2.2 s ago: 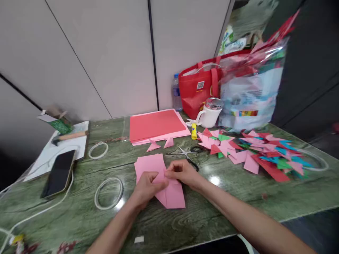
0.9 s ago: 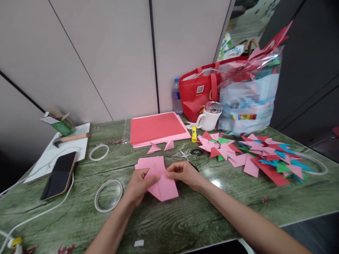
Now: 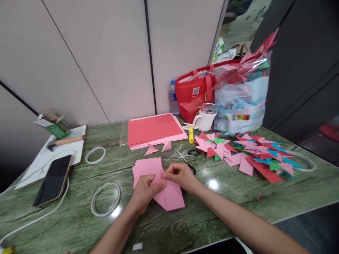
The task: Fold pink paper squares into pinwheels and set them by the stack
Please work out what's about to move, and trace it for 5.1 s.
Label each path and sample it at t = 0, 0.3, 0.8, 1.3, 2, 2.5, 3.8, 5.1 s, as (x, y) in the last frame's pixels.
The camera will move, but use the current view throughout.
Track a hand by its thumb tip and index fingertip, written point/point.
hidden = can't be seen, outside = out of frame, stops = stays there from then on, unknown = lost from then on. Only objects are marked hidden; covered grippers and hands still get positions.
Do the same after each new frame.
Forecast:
pink folded paper square: (169, 193) (156, 171) (163, 177) (165, 181) (165, 183) (166, 183) stops
left hand: (169, 183)/(164, 188) (155, 170)/(154, 166) (164, 175)/(163, 178) (160, 173)/(158, 165) (158, 174)/(161, 171) (160, 172)/(162, 175) (162, 174)/(162, 176) (166, 177)/(164, 180)
right hand: (162, 175)/(166, 177) (164, 173)/(165, 165) (166, 166)/(164, 163) (165, 172)/(163, 167) (166, 167)/(164, 165) (165, 172)/(164, 167) stops

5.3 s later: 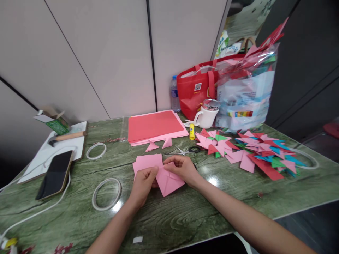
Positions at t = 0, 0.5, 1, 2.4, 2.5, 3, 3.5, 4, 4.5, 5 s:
pink folded paper square: (168, 180) (169, 181) (166, 186) (160, 170) (161, 170) (161, 168) (162, 172) (161, 168) stops
left hand: (161, 168)/(159, 180) (162, 170)/(161, 181) (161, 174)/(161, 185) (157, 166)/(158, 171) (157, 166)/(158, 173) (156, 165)/(156, 158) (162, 172)/(160, 162) (161, 170)/(158, 160) (160, 171)/(158, 161) (161, 170)/(160, 166)

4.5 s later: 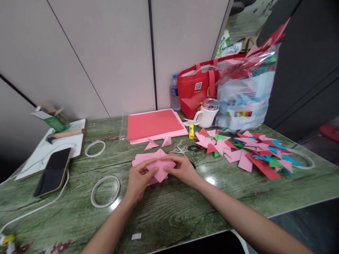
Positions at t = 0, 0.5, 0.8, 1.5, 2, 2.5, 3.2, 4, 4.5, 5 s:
left hand: (159, 169)/(158, 159) (160, 168)/(159, 164) (160, 168)/(158, 168) (161, 170)/(157, 169) (162, 170)/(158, 169) (162, 171)/(158, 171) (162, 171)/(158, 172) (158, 168)/(156, 164) (157, 165)/(154, 161) (169, 174)/(164, 180)
right hand: (164, 169)/(159, 160) (164, 168)/(160, 160) (163, 170)/(159, 161) (163, 169)/(160, 161) (161, 169)/(161, 163) (161, 169)/(161, 163) (162, 169)/(161, 163) (165, 168)/(164, 161) (165, 168)/(165, 160) (166, 167)/(167, 159)

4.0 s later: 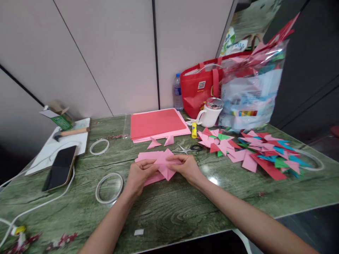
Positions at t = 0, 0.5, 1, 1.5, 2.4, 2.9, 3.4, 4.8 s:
left hand: (160, 166)/(158, 162) (160, 163)/(157, 159) (171, 172)/(166, 178) (173, 174)/(170, 184) (163, 166)/(161, 185) (158, 163)/(155, 183) (169, 167)/(166, 176) (161, 165)/(161, 163)

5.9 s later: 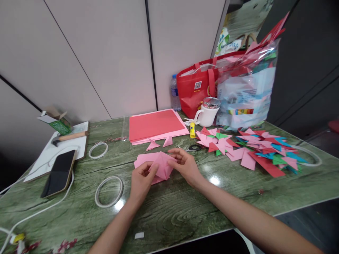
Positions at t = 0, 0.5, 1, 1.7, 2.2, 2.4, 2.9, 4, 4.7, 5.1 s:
pink folded paper square: (163, 166) (164, 160) (160, 158) (161, 157) (161, 158) (162, 158) (161, 158) (161, 161) stops
right hand: (168, 161)/(168, 154) (174, 161)/(172, 162) (164, 168)/(165, 165) (164, 168)/(167, 168) (164, 168)/(175, 157) (163, 168)/(173, 155) (162, 170)/(164, 161) (162, 169)/(163, 160) (162, 171)/(161, 162) (162, 172)/(161, 165)

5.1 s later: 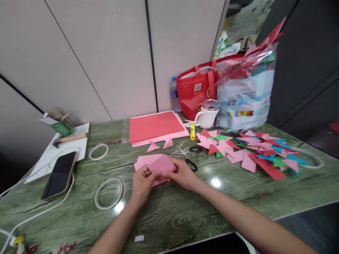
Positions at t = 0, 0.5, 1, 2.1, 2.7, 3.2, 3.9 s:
left hand: (163, 171)/(160, 168) (162, 169)/(160, 170) (160, 167)/(159, 171) (155, 176)/(159, 165) (160, 176)/(162, 167) (161, 169)/(159, 161) (162, 170)/(163, 168)
right hand: (162, 174)/(161, 167) (163, 175)/(161, 167) (163, 173)/(162, 168) (167, 170)/(165, 167) (169, 169)/(160, 168) (165, 167)/(165, 164) (164, 170)/(167, 170)

